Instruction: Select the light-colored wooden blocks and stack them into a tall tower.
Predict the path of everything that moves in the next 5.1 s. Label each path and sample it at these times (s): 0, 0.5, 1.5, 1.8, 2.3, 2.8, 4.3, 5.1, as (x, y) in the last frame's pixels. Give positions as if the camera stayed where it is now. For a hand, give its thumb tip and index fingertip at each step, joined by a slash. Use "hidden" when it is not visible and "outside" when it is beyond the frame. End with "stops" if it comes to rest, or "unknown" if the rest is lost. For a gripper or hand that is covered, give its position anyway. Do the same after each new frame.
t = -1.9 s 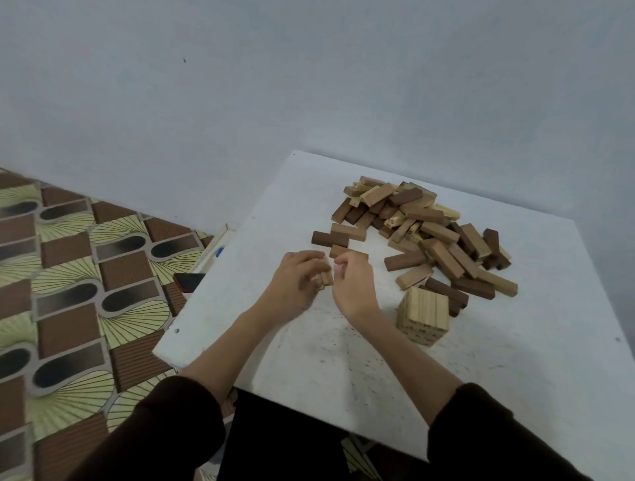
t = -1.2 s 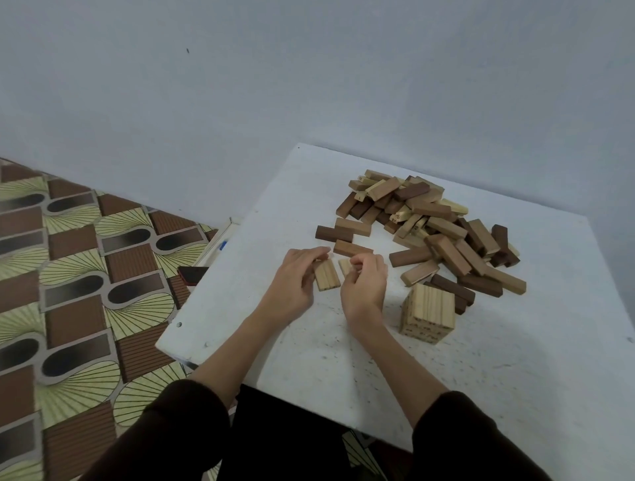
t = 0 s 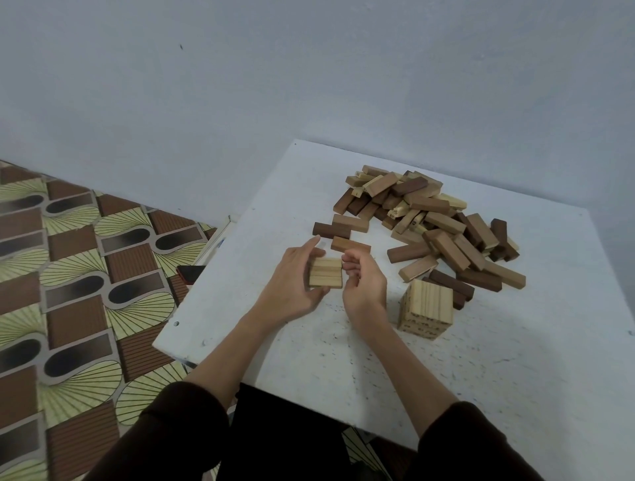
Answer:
row of three light wooden blocks: (325, 272) (325, 271) (334, 254) (398, 248) (435, 291) (433, 294) stops
left hand: (330, 283)/(318, 235) (329, 284)/(319, 235) (343, 269)/(326, 217) (403, 268)/(391, 199) (442, 311)/(440, 241) (436, 319)/(431, 244) (424, 337)/(410, 265) (427, 342)/(411, 266)
right hand: (358, 280)/(342, 254) (357, 279)/(342, 254) (349, 253)/(335, 230) (409, 268)/(400, 225) (441, 314)/(440, 270) (439, 318)/(440, 274) (426, 319)/(462, 271) (416, 320)/(452, 276)

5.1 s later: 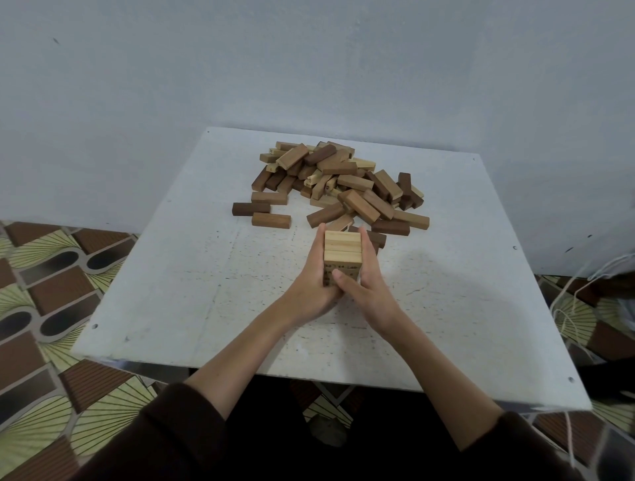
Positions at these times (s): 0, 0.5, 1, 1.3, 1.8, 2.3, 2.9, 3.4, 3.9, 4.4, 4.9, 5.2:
row of three light wooden blocks: hidden hidden hidden hidden hidden hidden hidden hidden hidden hidden (270, 163) (258, 218)
left hand: (347, 289)/(324, 224) (344, 284)/(325, 223) (331, 275)/(310, 215) (350, 271)/(327, 210) (348, 264)/(331, 209) (349, 257)/(329, 204) (307, 168)/(313, 168) (310, 177)/(307, 176) (253, 142)/(249, 135) (273, 162)/(261, 175) (269, 166)/(258, 176) (244, 219)/(251, 228)
right hand: (325, 268)/(360, 226) (327, 268)/(359, 227) (359, 257)/(364, 205) (338, 269)/(353, 217) (342, 267)/(350, 214) (340, 267)/(352, 204) (348, 173)/(341, 173) (342, 192)/(332, 183) (328, 136)/(313, 139) (293, 142)/(282, 152) (272, 154)/(276, 161) (267, 210)/(266, 213)

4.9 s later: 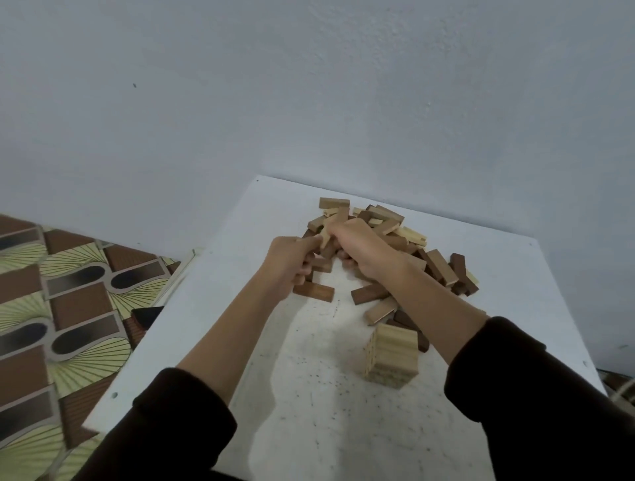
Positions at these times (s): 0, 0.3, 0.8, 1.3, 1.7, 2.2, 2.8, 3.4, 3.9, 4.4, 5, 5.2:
row of three light wooden blocks: (324, 238) (304, 295) (288, 333) (292, 331) (292, 331) (291, 334) (290, 336) (288, 335) (334, 309) (402, 340) (398, 342) (397, 343)
left hand: (322, 240)/(311, 252) (287, 292)/(295, 307) (280, 312)/(275, 305) (300, 355)/(295, 309) (297, 353)/(295, 311) (296, 354)/(291, 302) (295, 355)/(291, 303) (293, 357)/(289, 301) (332, 333)/(333, 262) (401, 365)/(406, 287) (395, 372)/(399, 294) (393, 373)/(396, 294)
right hand: (326, 228)/(331, 238) (314, 287)/(314, 295) (289, 309)/(302, 304) (316, 320)/(307, 297) (316, 325)/(304, 307) (295, 348)/(296, 301) (296, 351)/(294, 302) (295, 346)/(290, 297) (334, 327)/(335, 266) (400, 361)/(406, 297) (401, 366)/(411, 293) (401, 367)/(411, 296)

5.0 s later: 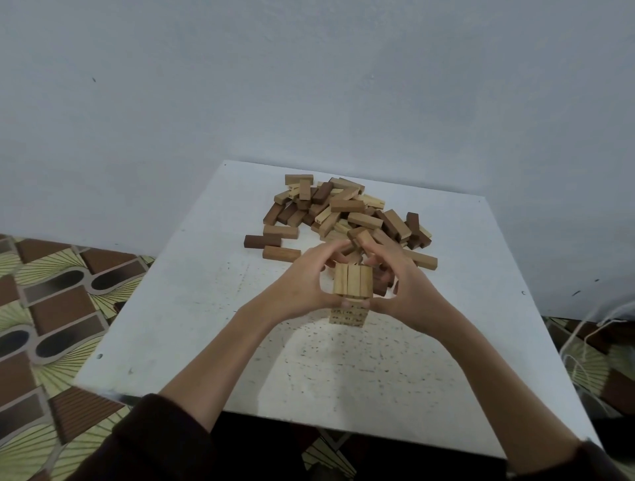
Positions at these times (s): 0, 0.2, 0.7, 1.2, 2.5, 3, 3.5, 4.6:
left hand: (351, 304)/(352, 239) (350, 305)/(349, 240) (353, 306)/(351, 240) (357, 303)/(352, 241) (366, 324)/(334, 256) (358, 325)/(332, 255) (353, 307)/(339, 243) (346, 270)/(335, 252)
right hand: (357, 300)/(362, 237) (358, 301)/(362, 241) (352, 303)/(356, 243) (347, 302)/(352, 245) (338, 314)/(370, 258) (335, 315)/(370, 257) (351, 306)/(364, 247) (361, 281)/(370, 247)

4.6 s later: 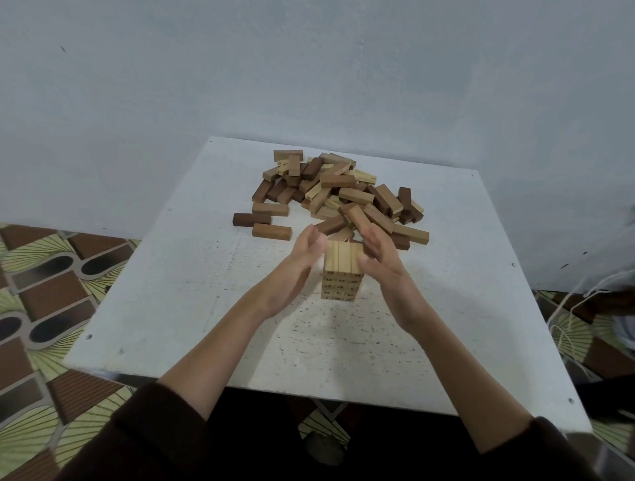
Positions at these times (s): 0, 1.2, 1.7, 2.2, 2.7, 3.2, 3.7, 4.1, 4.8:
row of three light wooden blocks: hidden hidden hidden hidden hidden (354, 165) (360, 167) (359, 171) (304, 167)

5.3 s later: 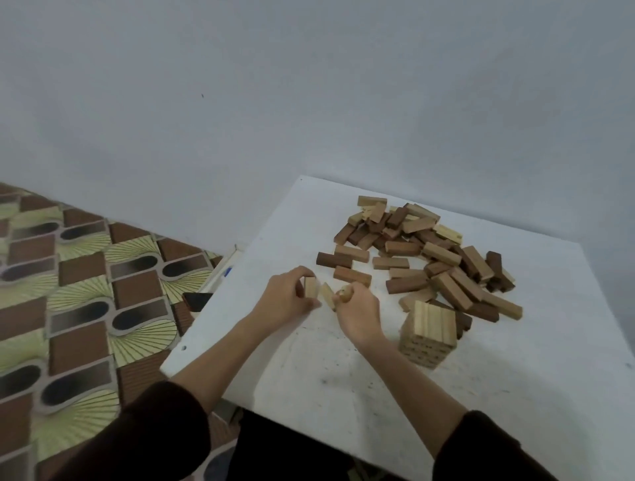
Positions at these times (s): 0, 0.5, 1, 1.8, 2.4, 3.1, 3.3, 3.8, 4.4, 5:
row of three light wooden blocks: (328, 295) (326, 297) (326, 297) (327, 301) (327, 302) (329, 302) (328, 302) (328, 302) (325, 302) (364, 261)
left hand: (321, 300)/(314, 278) (320, 297)/(320, 290) (312, 305)/(320, 276) (331, 313)/(324, 265) (332, 315)/(324, 262) (333, 315)/(325, 262) (333, 315)/(325, 261) (332, 314)/(324, 260) (331, 315)/(321, 263) (365, 280)/(355, 216)
right hand: (343, 294)/(340, 297) (343, 284)/(348, 280) (352, 297)/(343, 284) (357, 306)/(346, 286) (356, 308)/(345, 288) (355, 308)/(346, 288) (355, 308)/(346, 289) (355, 308)/(345, 288) (356, 301)/(348, 283) (363, 280)/(366, 240)

